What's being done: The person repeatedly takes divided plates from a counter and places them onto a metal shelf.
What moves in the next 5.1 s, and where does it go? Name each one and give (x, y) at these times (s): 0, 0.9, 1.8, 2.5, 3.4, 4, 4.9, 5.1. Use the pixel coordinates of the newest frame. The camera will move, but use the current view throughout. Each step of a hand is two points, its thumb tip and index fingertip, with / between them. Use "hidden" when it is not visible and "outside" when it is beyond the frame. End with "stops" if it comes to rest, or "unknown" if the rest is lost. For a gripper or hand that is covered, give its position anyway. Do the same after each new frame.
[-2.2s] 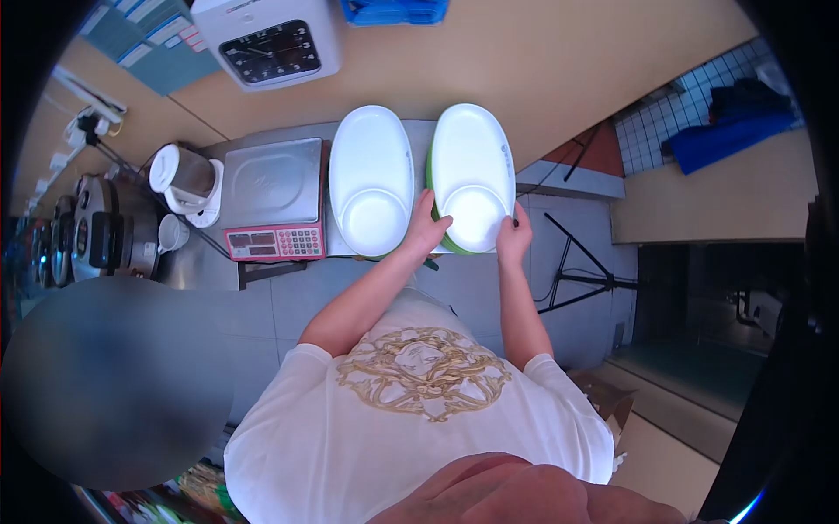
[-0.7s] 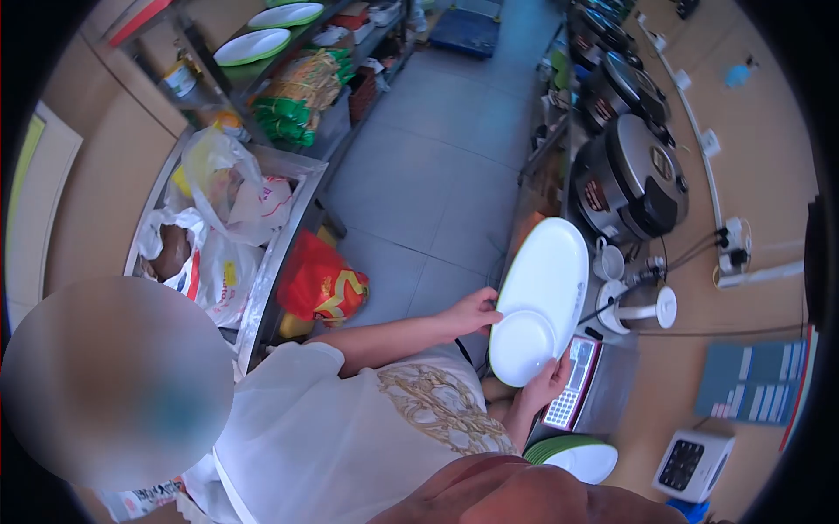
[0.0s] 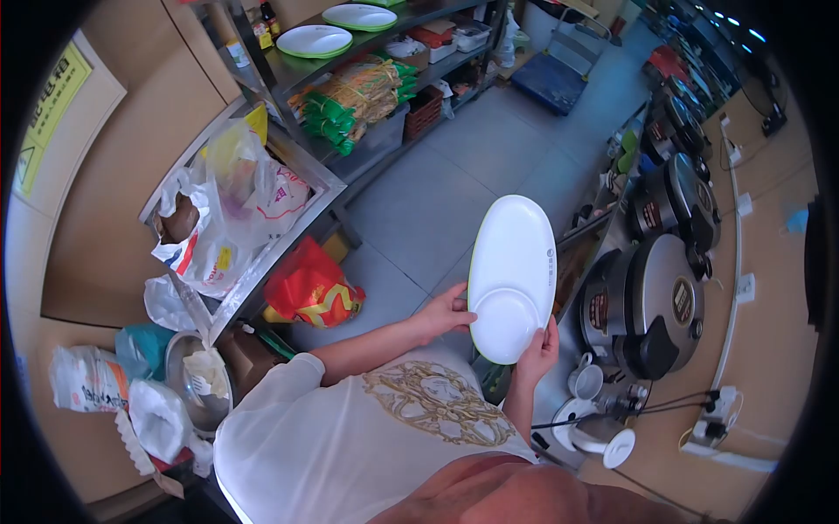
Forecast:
white and green oval divided plate: (513, 278) (479, 138) (383, 47) (357, 17) (316, 22) (316, 21) (328, 22) (328, 22)
left hand: (476, 316)/(473, 283) (453, 169)/(450, 154) (375, 75)/(366, 72) (354, 44)/(340, 44) (308, 47)/(298, 45) (305, 47)/(297, 47) (317, 36)/(305, 34) (368, 22)/(359, 13)
right hand: (540, 329)/(548, 315) (516, 183)/(521, 175) (428, 73)/(430, 63) (393, 30)/(388, 24) (346, 32)/(346, 27) (344, 32)/(344, 27) (454, 132)/(457, 141) (485, 190)/(485, 200)

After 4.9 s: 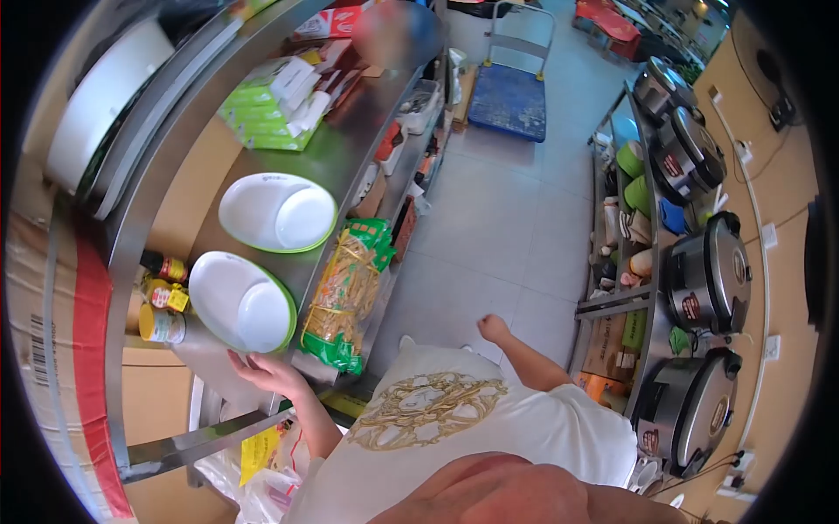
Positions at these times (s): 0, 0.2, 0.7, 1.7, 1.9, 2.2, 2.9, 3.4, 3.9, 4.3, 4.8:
left hand: (252, 357)/(231, 353) (318, 325)/(289, 311) (494, 313)/(497, 307) (484, 318)/(487, 311) (504, 360)/(502, 355) (512, 418)/(511, 413) (543, 484)/(541, 483) outside outside outside outside
right hand: (478, 322)/(482, 327) (526, 358)/(528, 365) (521, 408)/(518, 410) (459, 461)/(449, 461) (463, 481)/(453, 481) (465, 512)/(457, 511) (431, 511)/(425, 505) outside outside outside outside

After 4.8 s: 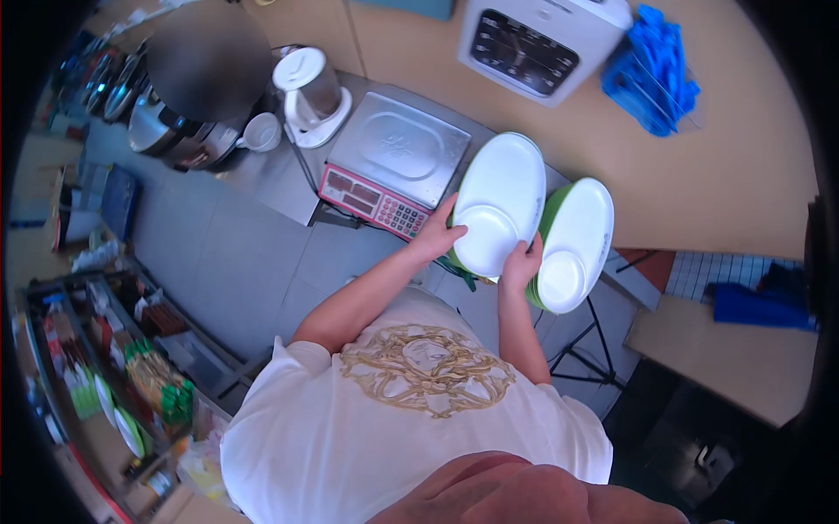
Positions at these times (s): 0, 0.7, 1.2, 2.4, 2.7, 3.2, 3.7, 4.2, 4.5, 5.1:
white and green oval divided plate: (499, 204) (347, 215) (205, 295) (113, 329) (105, 340) (91, 366) (94, 386) (94, 400) stops
left hand: (465, 230)/(459, 197) (321, 263)/(320, 242) (209, 337)/(205, 320) (125, 346)/(128, 346) (114, 355)/(117, 355) (101, 375)/(104, 377) (103, 389)/(109, 395) (103, 398)/(106, 408) stops
right hand: (523, 243)/(533, 229) (402, 232)/(409, 208) (233, 287)/(228, 268) (114, 301)/(112, 298) (106, 315)/(104, 308) (93, 342)/(91, 337) (91, 361)/(89, 358) (91, 376)/(90, 378) stops

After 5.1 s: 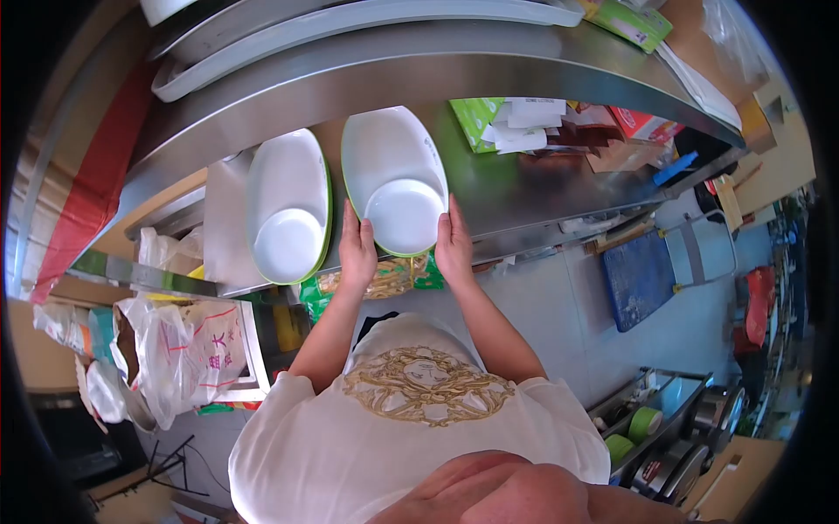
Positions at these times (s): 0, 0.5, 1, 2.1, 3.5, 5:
left hand: (365, 220)/(349, 199) (365, 224)/(352, 205) (381, 295)/(374, 262) (349, 488)/(361, 485) outside outside
right hand: (444, 216)/(452, 198) (464, 260)/(472, 247) (414, 422)/(413, 423) (296, 503)/(292, 495) (215, 518)/(218, 517) outside

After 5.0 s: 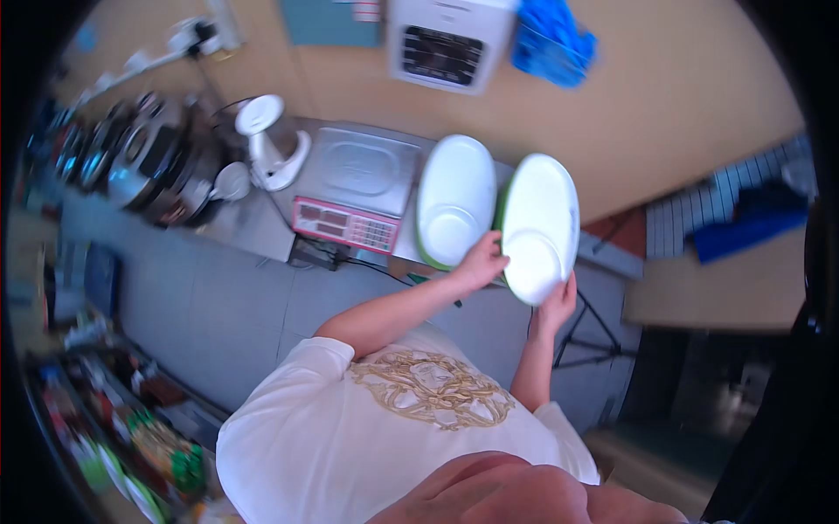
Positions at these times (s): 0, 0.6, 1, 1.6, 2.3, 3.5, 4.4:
white and green oval divided plate: (540, 229) (278, 240) (180, 301) (129, 340) (123, 382) (122, 473) (137, 503)
left hand: (507, 259)/(502, 235) (269, 296)/(270, 277) (188, 344)/(187, 331) (139, 357)/(143, 354) (132, 386)/(135, 386) (129, 475)/(134, 485) (141, 506)/(149, 513)
right hand: (561, 279)/(567, 266) (337, 267)/(338, 244) (213, 285)/(208, 272) (131, 301)/(128, 299) (114, 345)/(113, 347) (109, 444)/(108, 445) (122, 482)/(122, 484)

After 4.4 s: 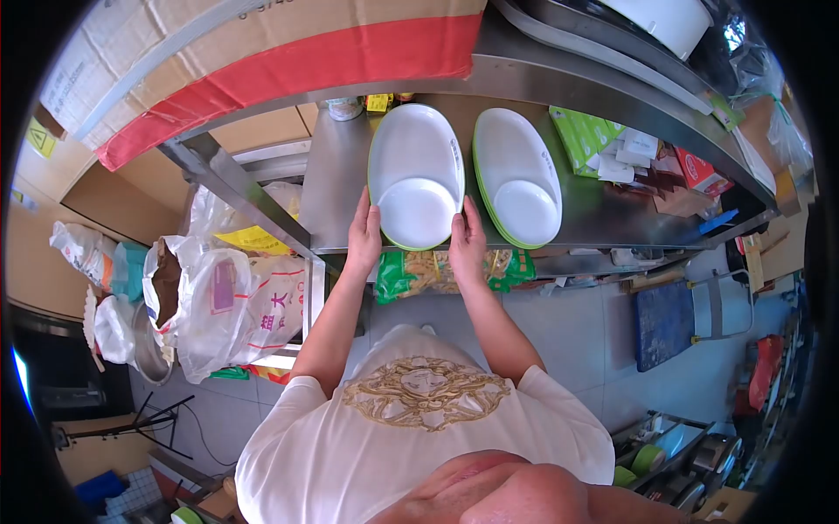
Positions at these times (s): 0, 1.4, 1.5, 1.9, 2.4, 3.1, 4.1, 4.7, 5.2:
left hand: (375, 207)/(366, 188) (372, 215)/(369, 195) (372, 215)/(369, 196) (369, 220)/(362, 200) (416, 472)/(433, 466) outside outside outside outside
right hand: (457, 213)/(468, 195) (457, 365)/(457, 367) (453, 398)/(451, 403) (382, 475)/(373, 472) (341, 484)/(334, 477) (234, 443)/(234, 436) (201, 488)/(205, 486) (176, 506)/(180, 505) (176, 514)/(175, 511)

